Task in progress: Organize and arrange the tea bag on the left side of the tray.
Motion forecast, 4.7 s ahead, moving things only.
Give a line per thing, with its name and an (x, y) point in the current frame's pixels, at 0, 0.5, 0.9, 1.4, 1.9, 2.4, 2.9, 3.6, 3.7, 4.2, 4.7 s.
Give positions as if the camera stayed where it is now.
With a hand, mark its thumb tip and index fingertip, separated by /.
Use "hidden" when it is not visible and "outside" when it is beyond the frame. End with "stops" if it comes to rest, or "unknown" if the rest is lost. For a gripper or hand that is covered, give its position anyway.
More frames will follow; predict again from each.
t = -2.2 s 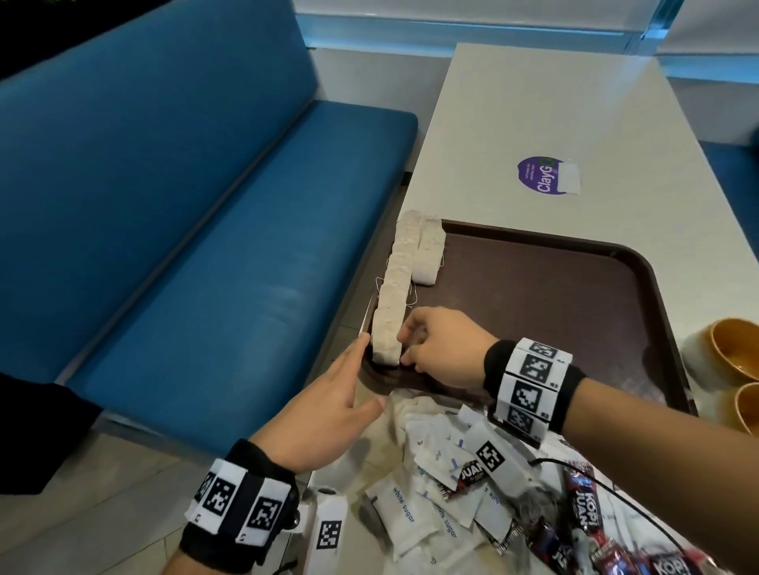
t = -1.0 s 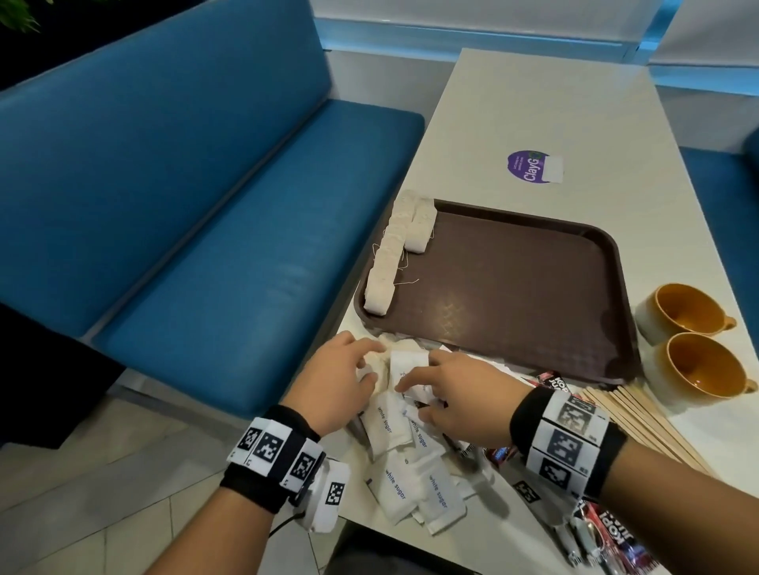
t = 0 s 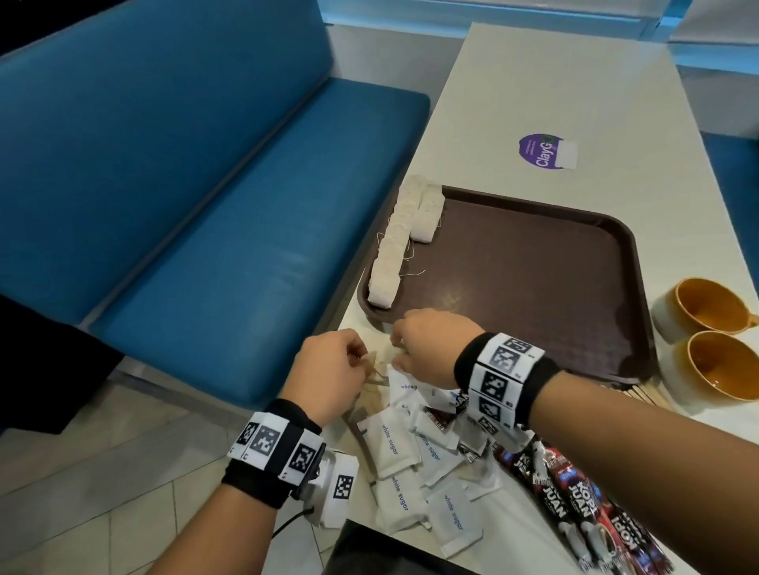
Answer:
bunch of white tea bags: hidden (373, 346) (432, 361) (413, 507) (406, 524) (432, 476) (502, 453) (424, 405) (425, 408) (492, 444) (436, 411)
left hand: (367, 358)/(366, 363) (369, 338)/(366, 337) (434, 359)/(430, 352) (412, 492)/(428, 492) (409, 516)/(424, 522) (428, 461)/(442, 462) (500, 444)/(512, 435) (417, 393)/(427, 385) (419, 395)/(427, 390) (478, 427)/(492, 420) (440, 398)/(437, 387)
right hand: (392, 356)/(395, 342) (403, 325)/(408, 325) (442, 347)/(439, 343) (513, 469)/(518, 474) (485, 462)/(487, 421) (515, 469)/(513, 466) (517, 465)/(533, 450) (495, 407)/(491, 400) (498, 410)/(500, 407) (533, 428)/(540, 416) (506, 431)/(497, 413)

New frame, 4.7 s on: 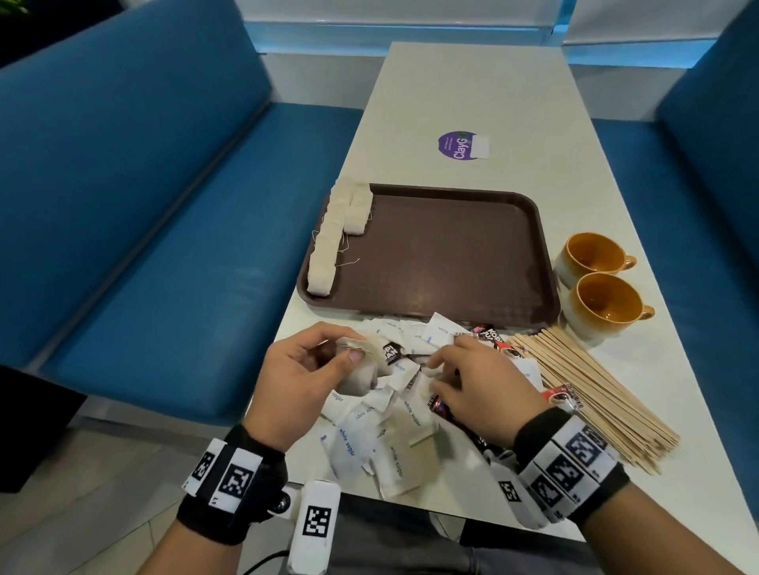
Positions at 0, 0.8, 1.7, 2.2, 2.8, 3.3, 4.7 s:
bunch of white tea bags: (359, 364) (371, 385) (301, 360) (292, 427) (268, 415) (253, 395) (316, 286)
Kopi Juan coffee sachet: (391, 353) (391, 353) (373, 361) hidden hidden hidden (385, 359)
left hand: (361, 353)/(358, 344) (371, 376)/(377, 358) (304, 365)/(301, 334) (287, 420)/(324, 384) (273, 411)/(295, 398) (252, 384)/(263, 382) (312, 289)/(318, 281)
right hand: (432, 380)/(425, 367) (425, 354)/(424, 354) (392, 351)/(387, 352) (336, 378)/(313, 358) (323, 368)/(316, 365) (310, 375)/(306, 379) (351, 211)/(358, 214)

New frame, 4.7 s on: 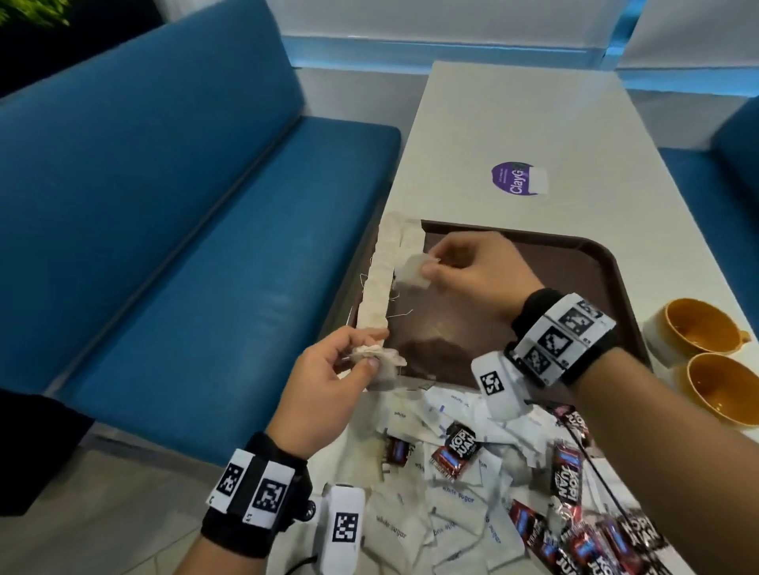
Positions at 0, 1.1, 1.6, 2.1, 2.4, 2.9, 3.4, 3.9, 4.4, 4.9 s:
bunch of white tea bags: (378, 360) (350, 345) (362, 327) (334, 334) (328, 335) (338, 335) (360, 333) (363, 327) (344, 335) (341, 337)
white tea bag: (414, 270) (399, 274) (401, 267) hidden hidden hidden hidden hidden hidden hidden
white tea bag: hidden hidden hidden hidden hidden hidden hidden (390, 321) (404, 303) (400, 298)
left hand: (372, 360)/(383, 357) (352, 333)/(362, 327) (374, 312)/(389, 315) (344, 350)/(354, 329) (337, 358)/(346, 330) (354, 353)/(357, 327) (385, 342)/(384, 323) (381, 334)/(386, 318) (352, 337)/(363, 327) (343, 354)/(359, 333)
right hand: (420, 269)/(427, 272) (394, 273)/(403, 271) (386, 321)/(391, 318) (408, 282)/(413, 282) (409, 282)/(415, 280) (406, 258)/(419, 263) (377, 333)/(389, 330) (398, 305)/(402, 303) (408, 284)/(413, 286) (405, 285)/(413, 285)

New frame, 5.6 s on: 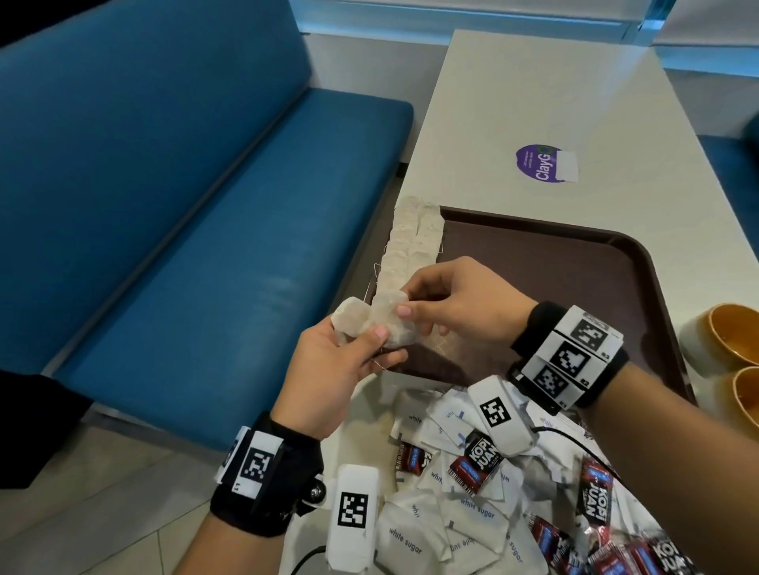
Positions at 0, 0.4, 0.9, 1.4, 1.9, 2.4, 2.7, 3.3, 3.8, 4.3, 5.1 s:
bunch of white tea bags: (353, 318) (347, 335) (348, 328) (361, 328) hidden hidden hidden hidden hidden hidden hidden
white tea bag: (393, 318) (423, 287) (416, 303) hidden hidden hidden hidden hidden hidden hidden hidden
white tea bag: hidden hidden hidden (375, 317) (416, 305) (415, 310) (417, 303) (417, 303) (417, 303) (417, 303) hidden
white tea bag: hidden hidden hidden hidden (332, 329) (375, 323) (392, 318) (418, 333) (418, 326) (415, 326) (424, 336)
left hand: (380, 328)/(386, 319) (353, 343)/(371, 335) (356, 335)/(360, 325) (378, 330)/(382, 316) (336, 347)/(351, 334) (367, 344)/(358, 323) (387, 336)/(377, 323) (397, 361)/(403, 341) (399, 370)/(400, 333) (412, 382)/(417, 352) (485, 553)/(505, 515)
right hand: (397, 310)/(402, 312) (433, 280)/(437, 283) (420, 296)/(432, 296) (386, 301)/(391, 303) (427, 307)/(432, 305) (423, 312)/(438, 301) (399, 293)/(405, 292) (417, 322)/(423, 326) (420, 316)/(437, 306) (425, 317)/(437, 314) (697, 536)/(715, 540)

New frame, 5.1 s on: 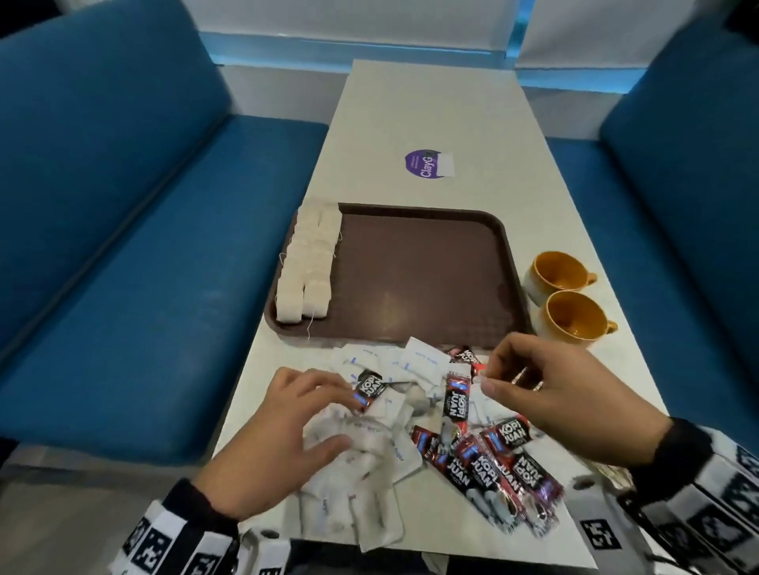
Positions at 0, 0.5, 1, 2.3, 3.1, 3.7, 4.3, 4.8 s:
small bunch of white tea bags: hidden hidden hidden hidden (337, 388) (332, 392) (350, 392) (357, 392)
Kopi Juan coffee sachet: (455, 471) (455, 471) (451, 472) (465, 484) stops
left hand: (355, 440)/(367, 408) (390, 515)/(422, 442) (362, 509)/(369, 474) (389, 486)/(390, 426) (341, 398)/(328, 416) (340, 391)/(337, 409) (340, 390)/(343, 398) (350, 389)/(352, 393)
right hand: (479, 383)/(489, 382) (483, 498)/(476, 452) (443, 484)/(423, 457) (419, 401)/(409, 390) (405, 406)/(392, 400) (424, 412)/(397, 410) (400, 403)/(397, 383) (416, 386)/(413, 386)

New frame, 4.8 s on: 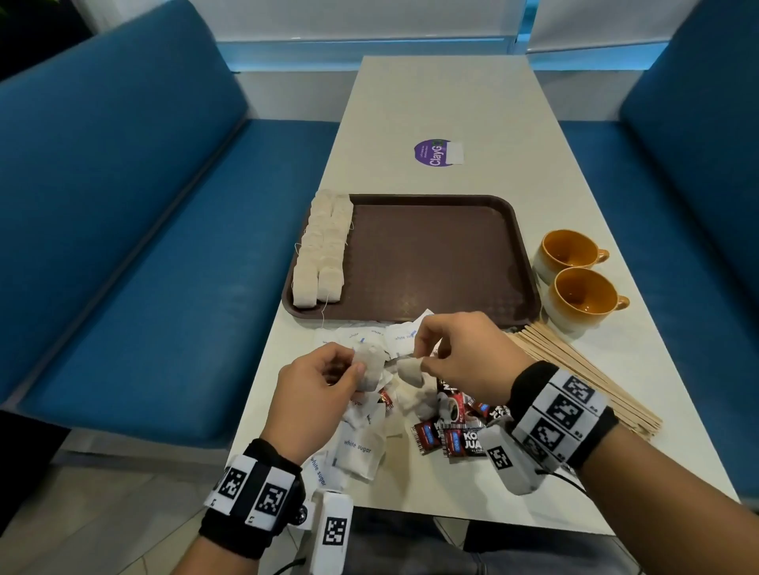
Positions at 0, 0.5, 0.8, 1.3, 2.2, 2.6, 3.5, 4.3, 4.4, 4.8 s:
small bunch of white tea bags: (369, 366) (388, 376) (394, 372) (298, 334) (386, 362) (358, 387) (406, 388) (433, 417) (438, 424) (430, 441)
left hand: (362, 364)/(364, 367) (381, 358)/(387, 353) (391, 352)/(399, 353) (290, 327)/(296, 333) (377, 366)/(383, 353) (352, 382)/(363, 380) (407, 384)/(405, 394) (430, 411)/(434, 418) (432, 419)/(434, 425) (423, 432)/(428, 443)
right hand: (425, 361)/(421, 360) (392, 357)/(389, 359) (393, 343)/(389, 342) (418, 383)/(404, 370) (447, 317)/(438, 307) (422, 381)/(404, 356) (487, 392)/(477, 378) (570, 418)/(562, 404) (556, 453)/(546, 419) (521, 456)/(515, 418)

